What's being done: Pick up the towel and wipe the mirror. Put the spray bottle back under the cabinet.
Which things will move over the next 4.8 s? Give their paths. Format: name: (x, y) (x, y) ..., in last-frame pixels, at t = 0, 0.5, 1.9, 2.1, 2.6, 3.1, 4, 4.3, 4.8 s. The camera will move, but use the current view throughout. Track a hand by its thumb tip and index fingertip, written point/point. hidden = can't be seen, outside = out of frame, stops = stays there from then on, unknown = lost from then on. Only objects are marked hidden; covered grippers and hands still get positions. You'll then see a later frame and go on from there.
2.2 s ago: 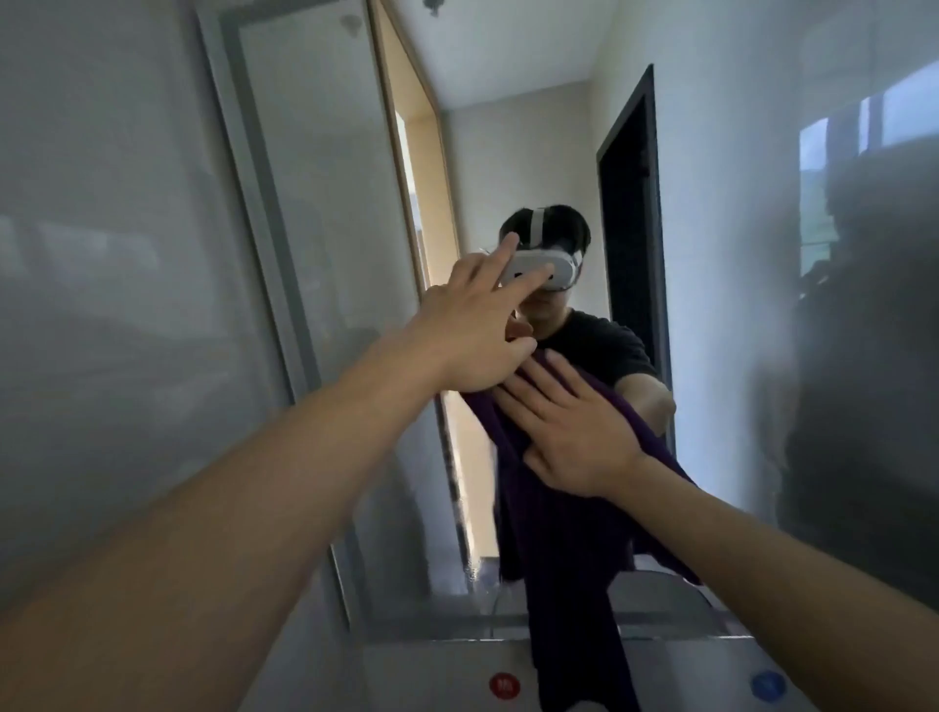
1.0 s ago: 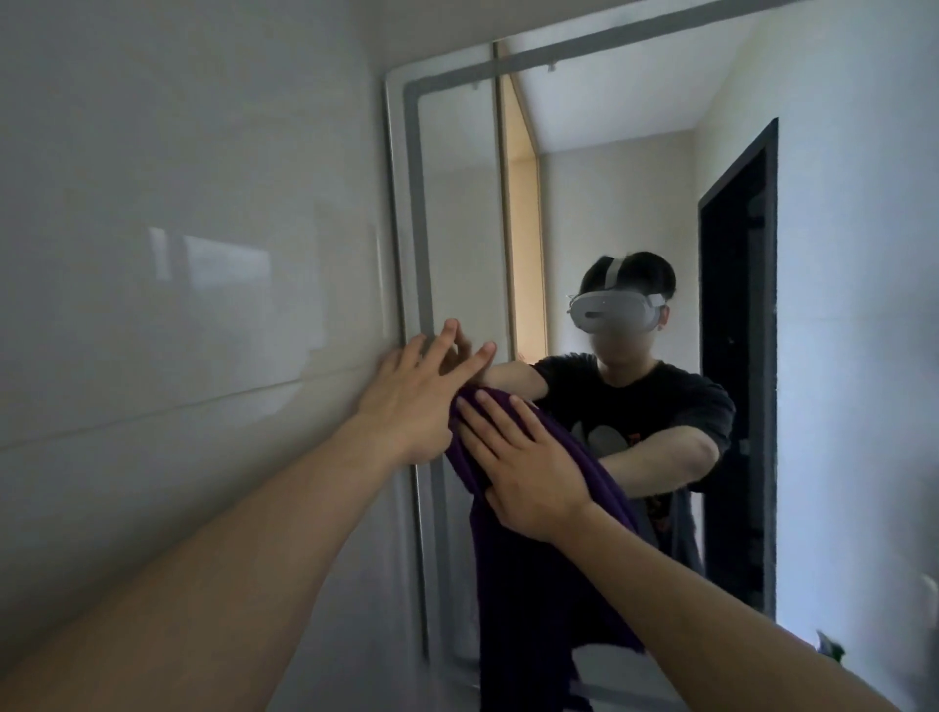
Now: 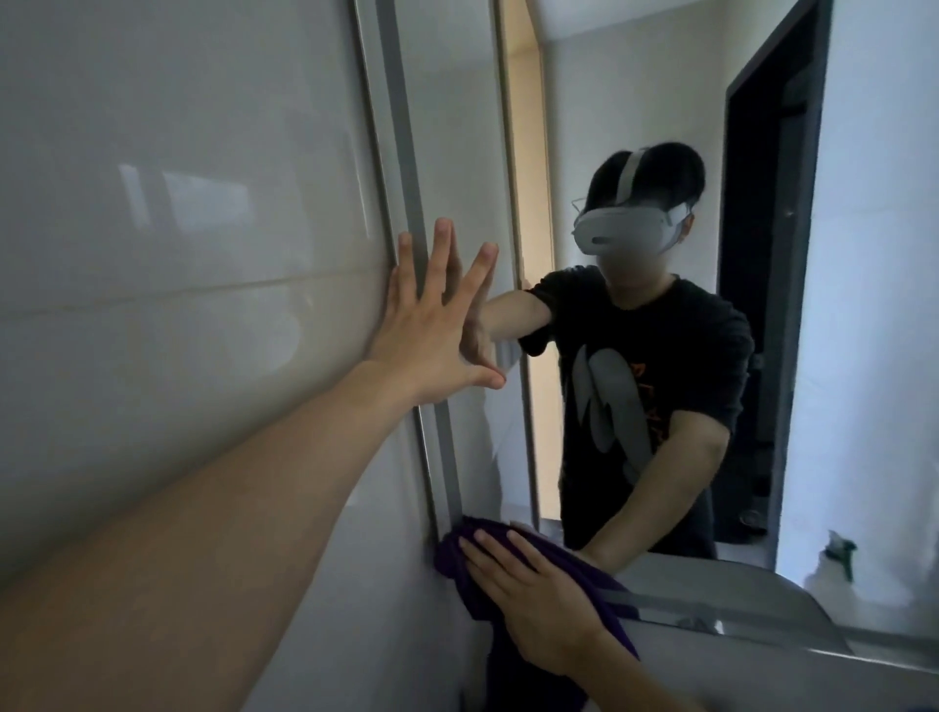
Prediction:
purple towel: (525, 617) (819, 648) outside outside outside outside outside stops
left hand: (511, 385)/(481, 238) (518, 387)/(492, 231) (766, 420)/(826, 300) (774, 415)/(835, 292) outside outside unknown
right hand: (509, 611)/(473, 550) (809, 589)/(758, 511) outside outside outside outside unknown

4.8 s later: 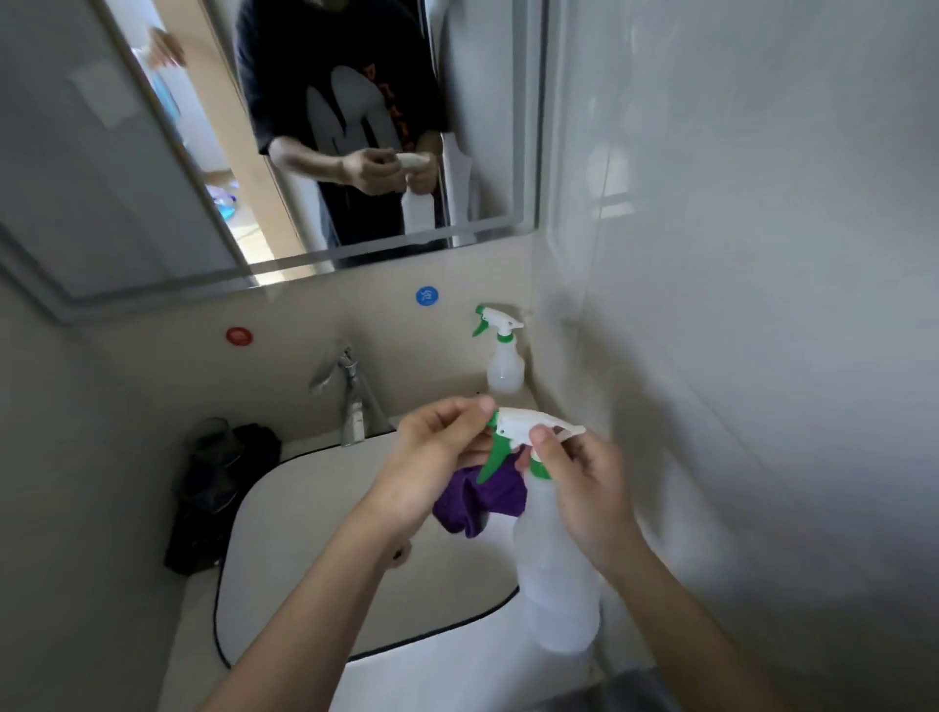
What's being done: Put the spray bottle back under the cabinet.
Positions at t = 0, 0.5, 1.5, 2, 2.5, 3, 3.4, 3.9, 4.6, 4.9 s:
white spray bottle with green trigger: (552, 546) (387, 590) (427, 565) (429, 565) (429, 576) (437, 595) outside outside outside outside
left hand: (496, 401)/(504, 418) (335, 426)/(335, 492) (361, 439)/(368, 485) (362, 441)/(382, 468) (364, 437)/(388, 494) (362, 465)/(377, 498) (331, 543)/(338, 585) outside outside outside
right hand: (538, 430)/(523, 445) (387, 466)/(377, 483) (412, 467)/(403, 497) (413, 464)/(407, 495) (411, 466)/(406, 499) (412, 477)/(408, 510) (391, 539)/(384, 591) outside outside outside

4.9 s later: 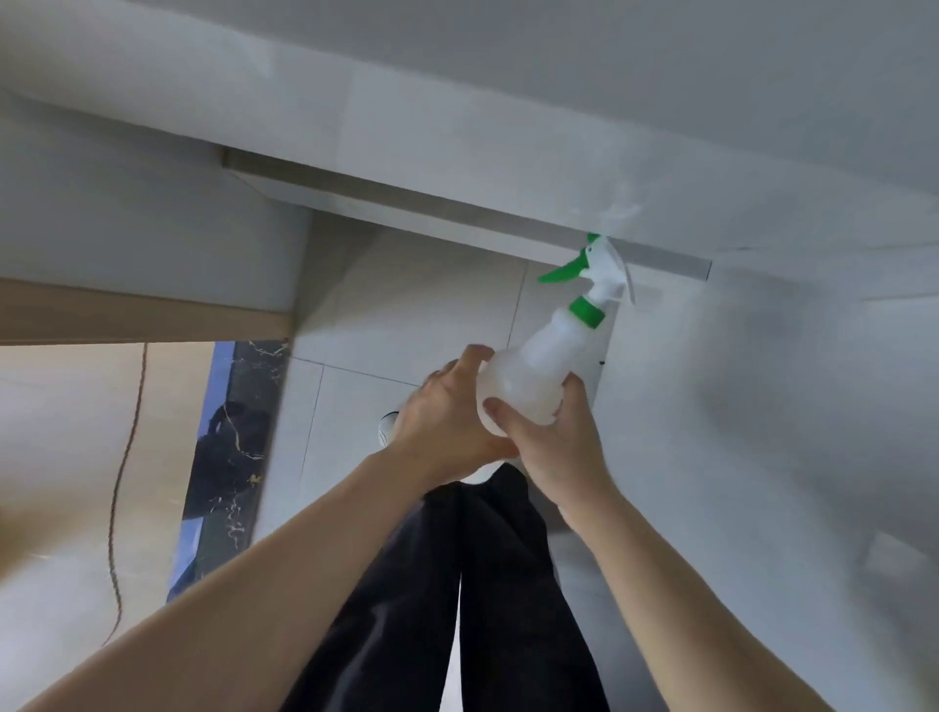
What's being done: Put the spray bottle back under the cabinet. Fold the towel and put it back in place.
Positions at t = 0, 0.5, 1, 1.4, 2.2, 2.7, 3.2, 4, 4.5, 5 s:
white spray bottle with green trigger: (537, 367) (596, 268) (630, 212) hidden hidden hidden hidden hidden hidden hidden
left hand: (533, 439)/(498, 359) (511, 364)/(505, 301) (513, 314)/(522, 257) (512, 317)/(517, 262) outside unknown
right hand: (484, 400)/(533, 367) (590, 258)/(638, 232) (604, 207)/(665, 192) (599, 257)/(614, 254) unknown

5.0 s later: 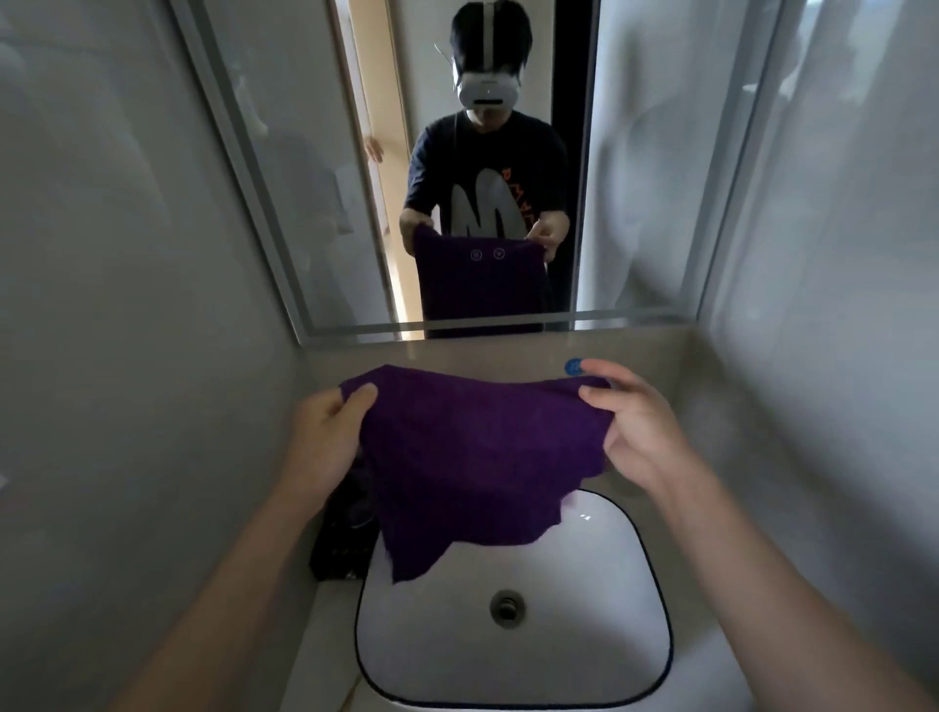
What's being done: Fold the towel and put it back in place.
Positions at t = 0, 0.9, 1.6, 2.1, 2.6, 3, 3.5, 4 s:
purple towel: (472, 455) (505, 397) (529, 420) (481, 403) (475, 373) (502, 404) (471, 419) (481, 462)
left hand: (370, 383)/(393, 405) (330, 318)/(312, 325) (368, 302)/(376, 304) (479, 217)/(479, 241) (438, 223)/(468, 207) (433, 221)/(453, 215) (397, 253)/(426, 257) (426, 364)/(436, 360)
right hand: (575, 399)/(575, 370) (614, 236)/(618, 220) (639, 275)/(619, 248) (514, 248)/(471, 246) (505, 312)/(504, 269) (545, 263)/(536, 247) (473, 402)/(453, 368) (439, 378)/(435, 372)

